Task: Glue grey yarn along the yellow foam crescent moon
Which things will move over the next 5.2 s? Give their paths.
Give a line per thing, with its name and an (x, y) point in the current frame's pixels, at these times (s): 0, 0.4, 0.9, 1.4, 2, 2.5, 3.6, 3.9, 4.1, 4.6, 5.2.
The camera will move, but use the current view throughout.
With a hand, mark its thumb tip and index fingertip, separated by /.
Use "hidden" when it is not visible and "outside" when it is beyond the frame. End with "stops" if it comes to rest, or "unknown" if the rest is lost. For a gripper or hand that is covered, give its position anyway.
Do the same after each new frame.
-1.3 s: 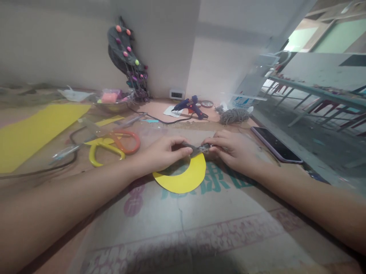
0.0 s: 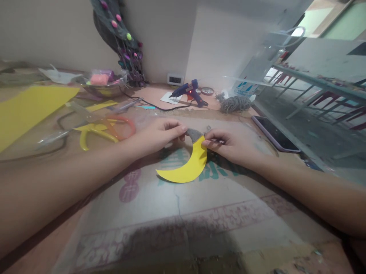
yellow foam crescent moon with grey yarn: (196, 164) (196, 163) (198, 164) (199, 162) (195, 165) (195, 165) (195, 165) (195, 165) (196, 164) (196, 166) (197, 155)
small thread snips: (216, 141) (216, 140) (217, 140) (207, 134) (201, 138) (201, 139) (202, 139) (202, 138) (202, 139) (202, 140) (217, 140)
right hand: (201, 143)/(204, 147) (202, 143)/(204, 147) (202, 140)/(204, 145) (212, 133)/(204, 130) (205, 139)/(201, 136) (204, 139)/(201, 136) (205, 139)/(202, 136) (204, 139)/(202, 135) (204, 140)/(202, 136) (204, 140)/(202, 136) (202, 141)/(206, 148)

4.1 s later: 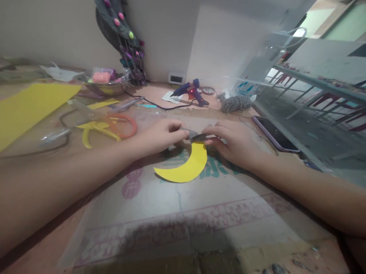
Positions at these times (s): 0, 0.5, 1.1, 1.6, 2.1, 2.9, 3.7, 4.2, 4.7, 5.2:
yellow foam crescent moon with grey yarn: (197, 163) (197, 164) (199, 153) (199, 156) (199, 156) (195, 161) (193, 165) stops
small thread snips: (203, 138) (203, 139) (218, 139) (217, 138) (217, 137) (212, 134) (199, 137) stops
left hand: (189, 134)/(185, 141) (190, 134)/(185, 143) (192, 126)/(185, 137) (192, 128)/(185, 138) (193, 133)/(188, 140) (188, 129)/(183, 139) (187, 133)/(183, 142) stops
right hand: (205, 139)/(203, 135) (206, 139)/(203, 135) (203, 139)/(207, 146) (202, 140)/(206, 147) (202, 139)/(208, 147) (205, 137)/(204, 138) (204, 137)/(199, 133) stops

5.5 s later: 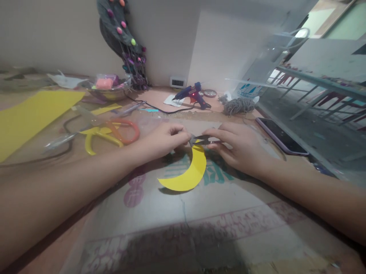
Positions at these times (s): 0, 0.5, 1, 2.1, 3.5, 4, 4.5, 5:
yellow foam crescent moon with grey yarn: (197, 169) (209, 152) (210, 157) (217, 159) (219, 167) (214, 160) (219, 148) (209, 155)
small thread snips: (204, 140) (223, 133) (223, 136) (213, 131) (210, 140) (210, 134) (218, 130) (220, 136)
left hand: (190, 137)/(186, 146) (194, 128)/(188, 138) (196, 135)/(191, 139) (194, 131)/(188, 142) (194, 133)/(195, 139) (196, 133)/(189, 144) (194, 132)/(194, 135) (186, 135)/(195, 124)
right hand: (210, 143)/(204, 136) (209, 135)/(215, 146) (206, 138)/(213, 148) (215, 135)/(207, 131) (208, 143)/(204, 144) (210, 136)/(206, 135) (210, 135)/(212, 135) (205, 138)/(212, 149)

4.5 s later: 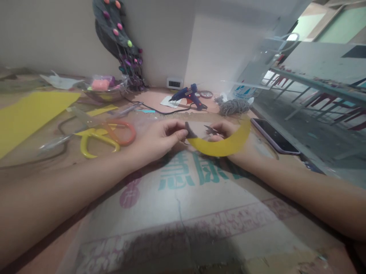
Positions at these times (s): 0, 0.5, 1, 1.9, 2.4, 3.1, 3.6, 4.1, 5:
yellow foam crescent moon with grey yarn: (214, 148) (204, 155) (203, 155) (202, 172) (198, 155) (192, 154) (188, 152) (189, 150) (191, 147)
small thread snips: (213, 131) (214, 137) (217, 138) (151, 106) (143, 118) stops
left hand: (189, 133)/(190, 136) (182, 136)/(191, 125) (189, 129)/(185, 138) (191, 143)/(191, 147) (185, 128)/(181, 137) (187, 127)/(183, 135) (184, 123)/(181, 130) stops
right hand: (205, 136)/(208, 135) (200, 139)/(207, 149) (205, 138)/(209, 148) (155, 114)/(149, 100) (203, 120)/(199, 117) (196, 130)/(197, 135) (197, 141)/(196, 146) (214, 112)/(211, 112) (189, 102)/(190, 102)

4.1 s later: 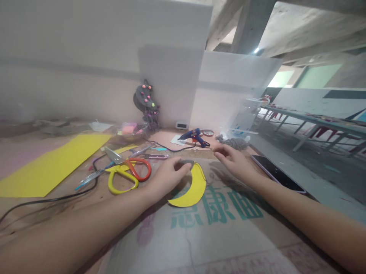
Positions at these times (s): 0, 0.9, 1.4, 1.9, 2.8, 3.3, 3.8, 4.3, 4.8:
blue hot glue gun: (194, 135) (195, 132) (223, 147) (225, 164) (224, 165) (226, 165) (225, 160) (201, 128) (191, 134)
right hand: (215, 153)/(213, 152) (194, 141)/(195, 141) (217, 157)/(217, 160) (219, 170)/(221, 177) (217, 172)/(220, 178) (217, 172)/(220, 176) (218, 165)/(221, 175) (196, 135)/(199, 135) (194, 139)/(196, 139)

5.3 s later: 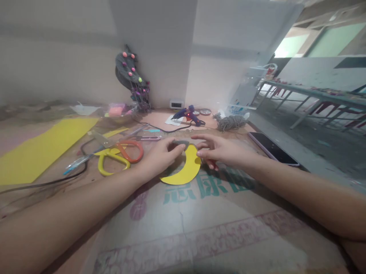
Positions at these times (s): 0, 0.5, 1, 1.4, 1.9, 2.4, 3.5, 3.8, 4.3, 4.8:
yellow foam crescent moon with grey yarn: (192, 167) (193, 173) (195, 177) (194, 168) (194, 170) (195, 174) (199, 180) (193, 168) (193, 167) (190, 169)
left hand: (186, 145)/(186, 147) (188, 150)/(183, 157) (192, 155)/(187, 161) (187, 146)/(184, 151) (188, 145)/(186, 150) (190, 150)/(188, 156) (194, 157)/(191, 160) (186, 144)/(183, 149) stops
right hand: (196, 155)/(189, 139) (199, 144)/(199, 148) (198, 142)/(200, 147) (206, 135)/(203, 134) (196, 150)/(200, 158) (196, 151)/(194, 145) (196, 147)/(199, 153) (203, 141)/(202, 147) (196, 150)/(200, 158) (194, 153)/(199, 161)

